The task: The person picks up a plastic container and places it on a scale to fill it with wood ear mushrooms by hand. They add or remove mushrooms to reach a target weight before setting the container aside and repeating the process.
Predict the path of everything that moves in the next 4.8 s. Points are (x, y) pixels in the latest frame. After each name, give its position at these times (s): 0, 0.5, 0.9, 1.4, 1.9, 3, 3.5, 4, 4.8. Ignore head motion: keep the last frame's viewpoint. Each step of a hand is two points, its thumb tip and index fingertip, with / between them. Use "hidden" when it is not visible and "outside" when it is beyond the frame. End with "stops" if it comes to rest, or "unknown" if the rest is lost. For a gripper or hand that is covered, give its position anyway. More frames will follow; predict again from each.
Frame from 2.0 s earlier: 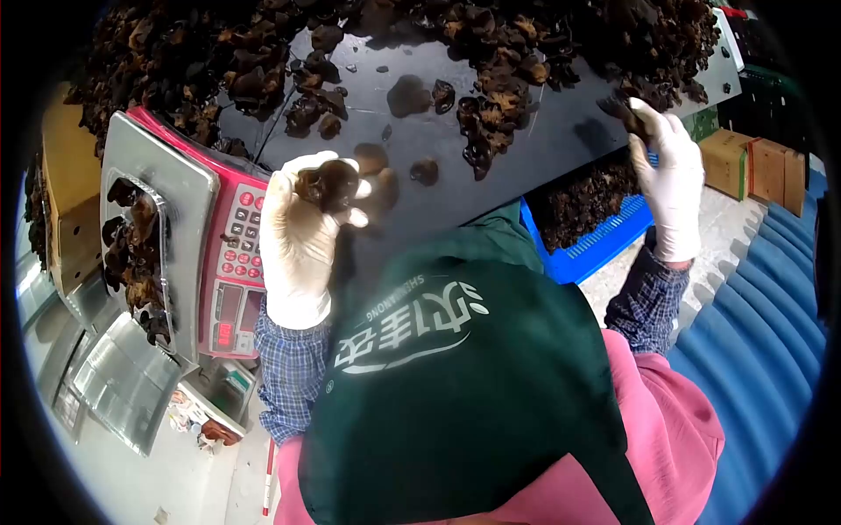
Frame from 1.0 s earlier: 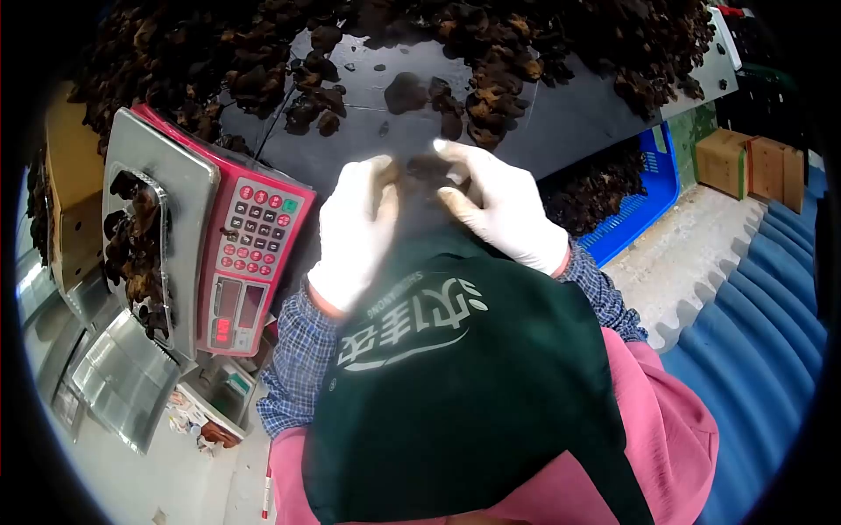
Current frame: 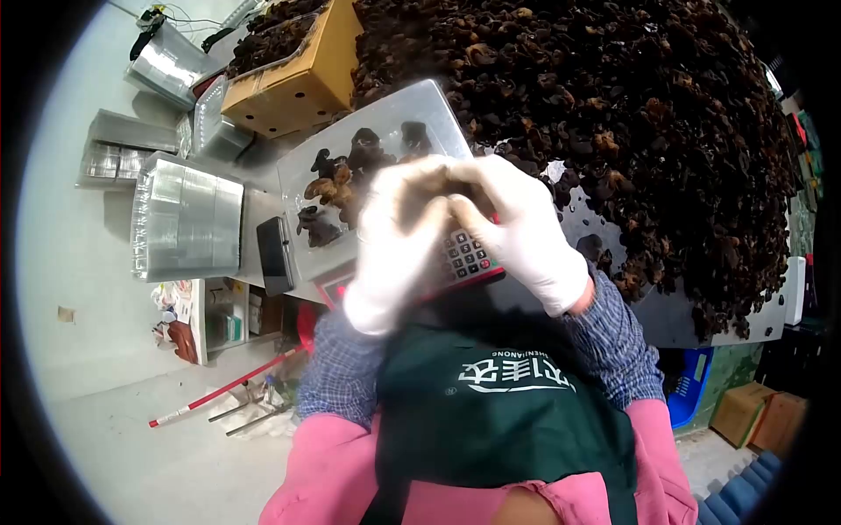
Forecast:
handful of wood ear mushrooms: (440, 194) (370, 171) (370, 171) hidden hidden hidden hidden hidden hidden
handful of wood ear mushrooms: hidden hidden hidden hidden hidden (556, 315) (561, 321) (568, 310) (576, 308)
left hand: (443, 201)/(439, 165) (345, 187)/(328, 153) (303, 183)/(286, 161) (403, 215)/(406, 187) (588, 254)/(605, 233) (576, 290)/(586, 296) (584, 300)/(593, 308) (576, 272)/(591, 297) (568, 262)/(594, 289)
right hand: (456, 200)/(452, 172) (459, 155)/(451, 129) (627, 255)/(627, 238) (628, 295)/(630, 279) (637, 311)/(640, 299) (597, 324)/(623, 288) (649, 309)/(641, 305) (611, 323)/(611, 313) (593, 326)/(610, 293)

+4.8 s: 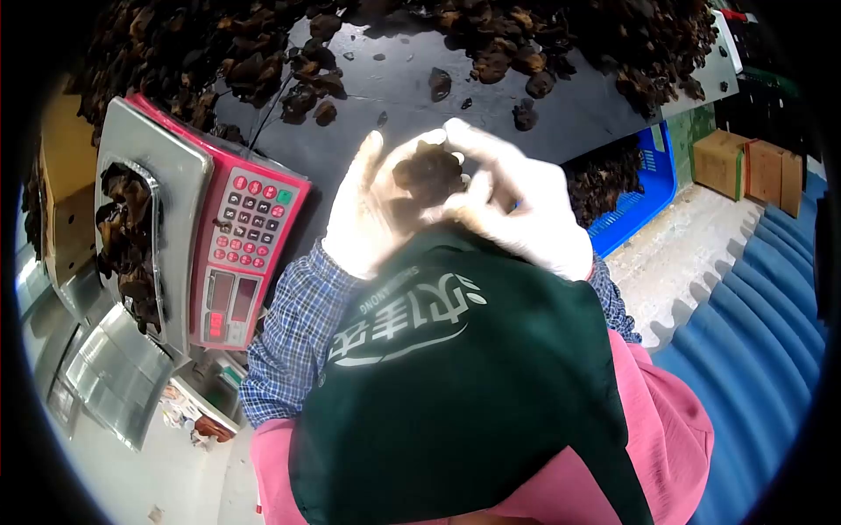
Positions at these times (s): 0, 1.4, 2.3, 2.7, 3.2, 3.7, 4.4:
handful of wood ear mushrooms: (426, 177) (124, 297) hidden hidden hidden hidden hidden
left hand: (371, 129)/(441, 133) (84, 333)/(74, 300) (129, 300)/(110, 291) (124, 330)/(108, 322) (155, 282)/(115, 269) (125, 359)/(115, 347) (152, 349)/(146, 333)
right hand: (459, 195)/(456, 135) (420, 138)/(399, 104) (97, 232)/(66, 215) (113, 235)/(86, 242) (121, 269)/(105, 266) (111, 162)/(102, 146) (137, 155)/(143, 136)

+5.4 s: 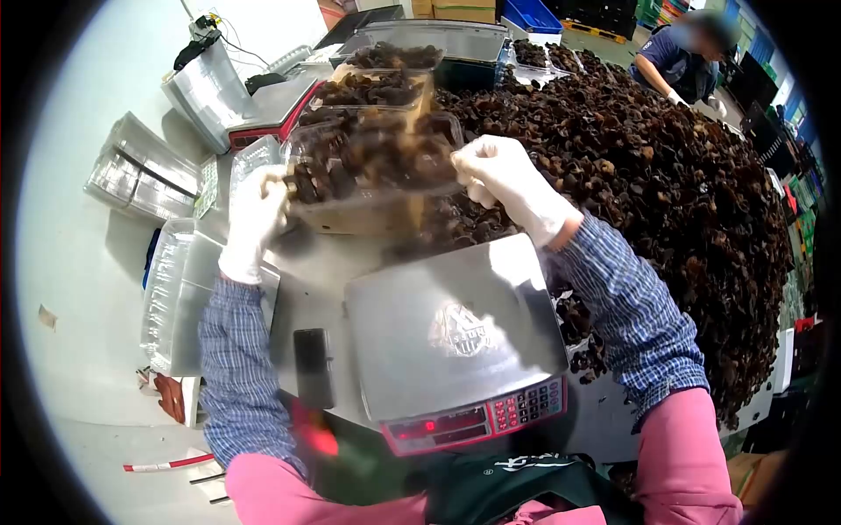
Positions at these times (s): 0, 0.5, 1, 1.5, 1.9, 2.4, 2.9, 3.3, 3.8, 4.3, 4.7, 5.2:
clear plastic container: (374, 163) (344, 119) (348, 126) stops
clear plastic container: hidden hidden hidden (168, 281) (152, 256) (489, 346) (490, 353) (476, 349) (487, 345) stops
few wood ear mushroom pieces: hidden hidden hidden hidden hidden hidden (599, 354) (480, 338) (466, 345) stops
handful of wood ear mushrooms: hidden hidden hidden hidden hidden hidden hidden hidden (586, 360) (612, 402) (612, 402) (604, 421)
left hand: (282, 187)/(288, 172) (277, 139)/(281, 131) (184, 229)/(175, 215) (153, 310)/(147, 304) (147, 308)/(140, 311) (444, 403)/(451, 399) (452, 404)/(465, 401) (451, 405)/(467, 400) (444, 406)/(457, 401) (488, 430)/(497, 420) (587, 424)/(615, 397) (587, 426)/(608, 391)
right hand: (455, 160)/(460, 169) (393, 114)/(394, 128) (524, 191)/(507, 191) (687, 365)/(677, 350) (679, 393)/(670, 381) (586, 366)/(611, 332) (604, 359)/(609, 350) (530, 368)/(542, 339) (596, 384)/(603, 366) (638, 421)/(656, 403) (636, 427)/(644, 413) (617, 418)/(621, 406)

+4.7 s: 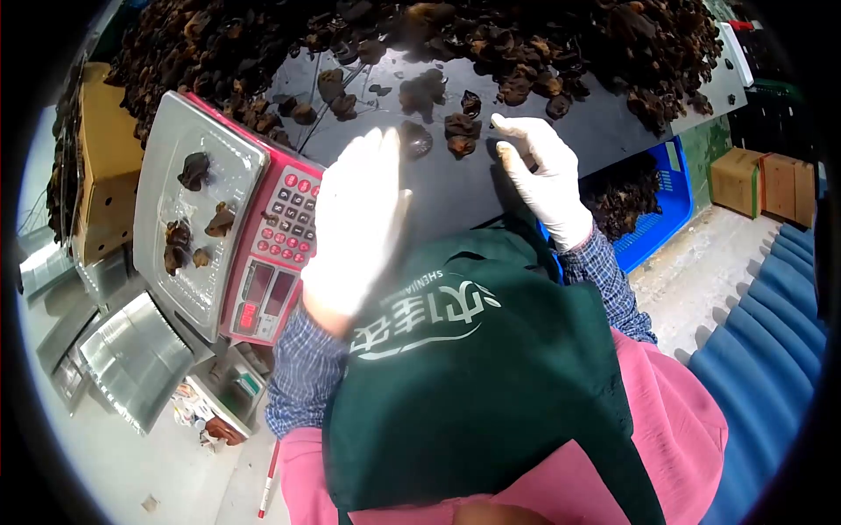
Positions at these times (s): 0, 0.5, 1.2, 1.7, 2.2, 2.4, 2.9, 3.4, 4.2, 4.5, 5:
handful of wood ear mushrooms: (428, 134) (432, 167) (438, 164) (288, 166) (199, 220) stops
left hand: (400, 188)/(393, 131) (428, 184)/(412, 126) (430, 183)/(417, 134) (272, 211)/(225, 151) (194, 280)/(150, 256) (197, 291)/(151, 271) (172, 297)/(146, 283) (192, 225)/(183, 207) (370, 218)/(370, 192) (376, 197)/(378, 171) (437, 174)/(442, 150)
right hand: (501, 148)/(497, 121) (449, 152)/(436, 135) (454, 173)/(444, 141) (296, 184)/(258, 145) (234, 162)/(209, 137) (307, 129)/(287, 106) (425, 145)/(414, 128) (436, 181)/(422, 166) (451, 218)/(442, 198) (383, 203)/(367, 168) (588, 196)/(597, 161)

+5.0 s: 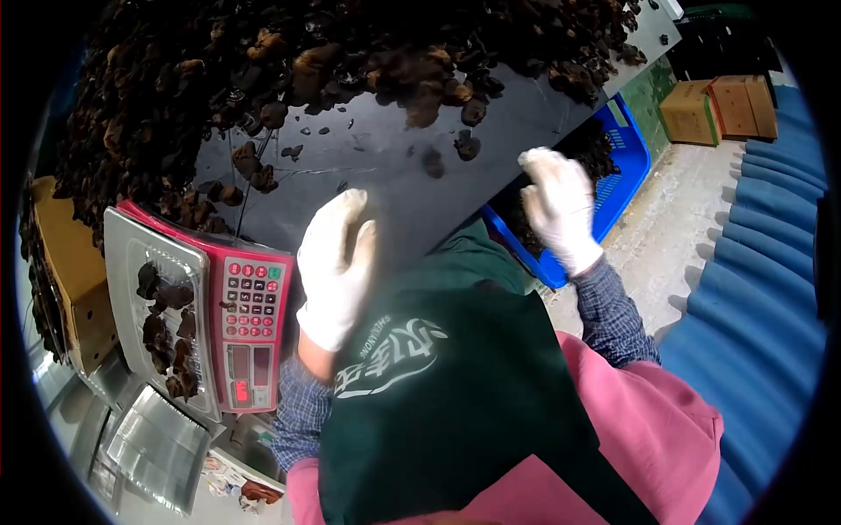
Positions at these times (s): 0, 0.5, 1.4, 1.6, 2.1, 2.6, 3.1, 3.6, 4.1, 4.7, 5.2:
handful of wood ear mushrooms: hidden hidden hidden hidden hidden hidden (435, 72) (366, 153) (351, 167) (340, 206) (371, 185)
left hand: (364, 224)/(360, 200) (447, 177)/(447, 150) (341, 244)/(360, 240) (340, 244)/(358, 239) (371, 216)/(370, 201) (358, 226)/(358, 214) (370, 219)/(332, 177) (380, 223)/(299, 178) unknown
right hand: (529, 192)/(528, 156) (490, 155)/(488, 125) (285, 178)/(260, 129) (316, 182)/(290, 161) (549, 180)/(548, 151) (415, 210)/(413, 147) (424, 94)/(439, 39) (414, 241)/(384, 221) (417, 203)/(390, 169) (349, 184)/(339, 169) (433, 152)/(423, 115)

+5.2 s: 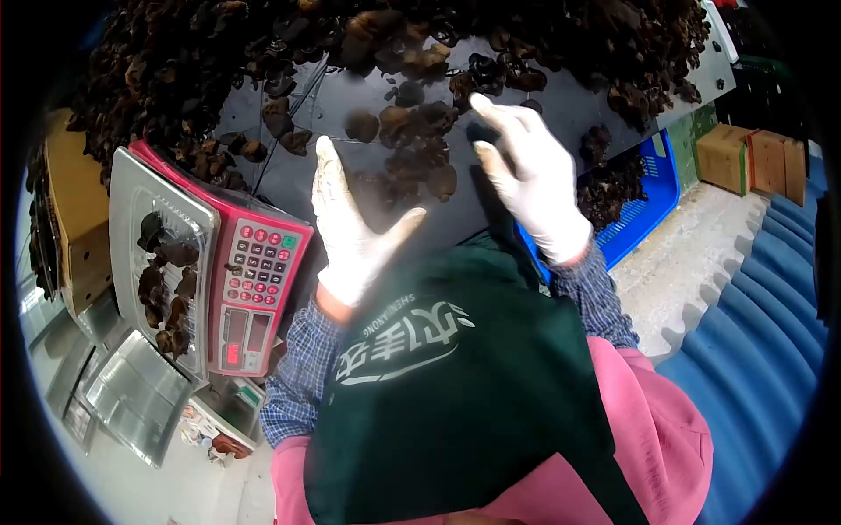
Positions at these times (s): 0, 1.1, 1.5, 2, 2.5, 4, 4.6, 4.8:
handful of wood ear mushrooms: (410, 168) (379, 186) (375, 184) (377, 187) (381, 183) (365, 187) (385, 184) (384, 185)
left hand: (421, 210)/(327, 141) (420, 214)/(337, 142) (421, 214)/(339, 144) (433, 222)/(338, 138) (428, 223)/(333, 147) (425, 221)/(326, 146) (417, 206)/(351, 142) (416, 206)/(352, 141)
right hand: (484, 148)/(482, 107) (460, 118)/(451, 89) (486, 86)/(497, 45) (466, 141)/(457, 122) (441, 103)/(431, 81) (377, 166)/(355, 134) (314, 44)/(288, 3) (412, 51)/(395, 14)

